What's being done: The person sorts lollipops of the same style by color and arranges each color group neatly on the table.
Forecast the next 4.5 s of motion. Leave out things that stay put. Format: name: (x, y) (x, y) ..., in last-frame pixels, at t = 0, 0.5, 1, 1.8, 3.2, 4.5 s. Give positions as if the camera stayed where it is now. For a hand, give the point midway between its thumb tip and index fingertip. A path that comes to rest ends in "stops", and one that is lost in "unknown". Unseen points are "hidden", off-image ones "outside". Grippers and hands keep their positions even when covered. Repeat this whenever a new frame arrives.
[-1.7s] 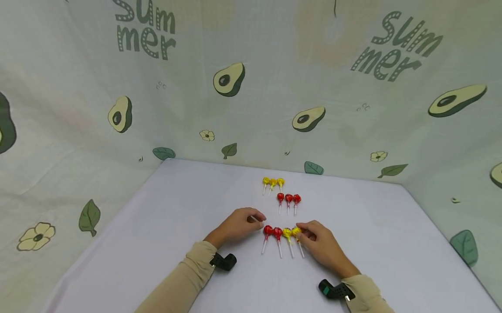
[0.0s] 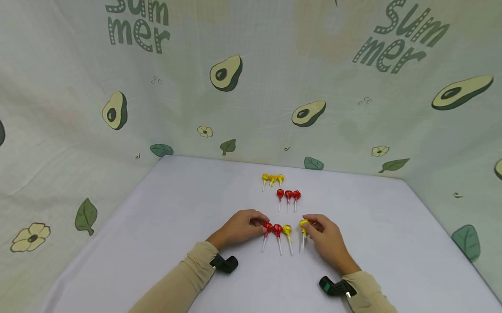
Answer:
yellow lollipop: (304, 226) (308, 224) (308, 221) (311, 206) (301, 177) (293, 177)
right hand: (307, 225) (310, 222) (312, 220) (316, 204) (305, 174) (298, 176)

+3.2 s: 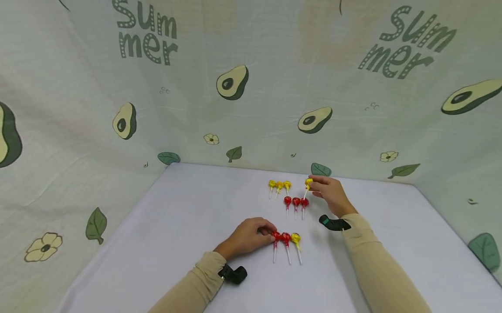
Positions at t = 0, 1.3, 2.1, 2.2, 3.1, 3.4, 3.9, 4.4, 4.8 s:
yellow lollipop: (308, 183) (300, 183) (297, 184) stops
right hand: (312, 180) (305, 182) (300, 184) (300, 184) (299, 185) (299, 185) (306, 183) (313, 187) (312, 199)

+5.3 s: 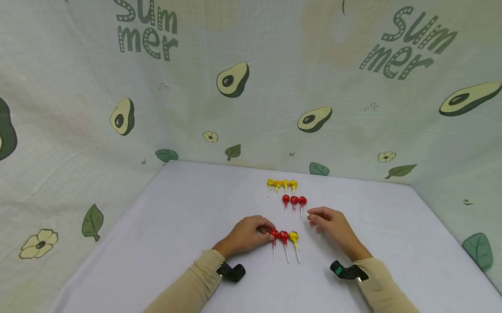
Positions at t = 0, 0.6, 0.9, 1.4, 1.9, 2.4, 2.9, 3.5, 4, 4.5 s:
red lollipop: (275, 236) (274, 235) (273, 235) (272, 230) (269, 223) (271, 206) (273, 202) (277, 200) stops
left hand: (276, 237) (275, 236) (274, 235) (272, 229) (271, 222) (272, 205) (275, 201) (278, 198) stops
right hand: (312, 216) (298, 233) (297, 235) stops

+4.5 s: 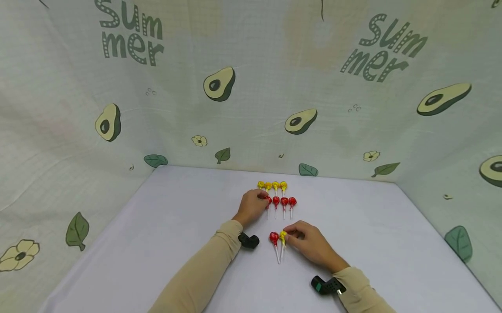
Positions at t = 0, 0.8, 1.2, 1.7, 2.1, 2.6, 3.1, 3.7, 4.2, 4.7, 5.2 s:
left hand: (270, 201) (267, 202) (267, 204) (267, 208) (269, 220) (275, 230) (275, 234) stops

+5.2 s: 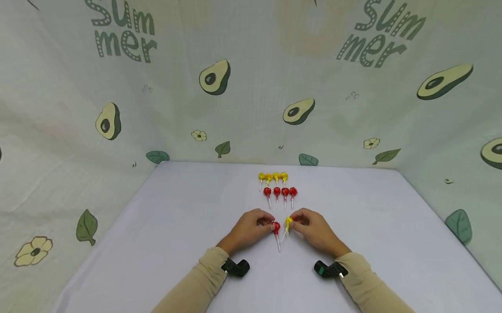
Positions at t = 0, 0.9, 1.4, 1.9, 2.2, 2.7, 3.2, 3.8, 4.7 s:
yellow lollipop: (289, 223) (296, 214) (302, 204) (304, 186) (303, 180) (301, 175) (300, 176) (296, 177) (291, 180)
right hand: (292, 225) (300, 214) (306, 203) (308, 183) (307, 176) (305, 172) (305, 173) (301, 174) (296, 179)

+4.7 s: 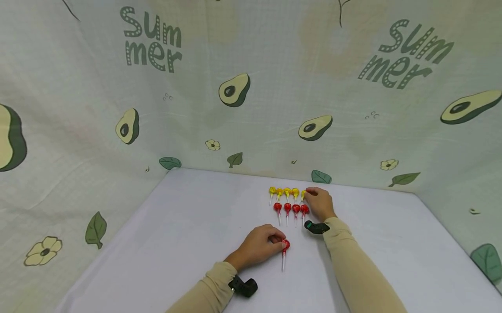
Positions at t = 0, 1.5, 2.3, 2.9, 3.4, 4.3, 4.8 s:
red lollipop: (285, 246) (285, 245) (284, 245) (284, 244) (283, 241) (269, 212) (271, 208)
left hand: (288, 246) (287, 247) (287, 248) (287, 246) (286, 243) (271, 211) (273, 207)
right hand: (309, 193) (315, 198) (321, 209) (325, 215) (327, 219) (331, 226) (332, 226)

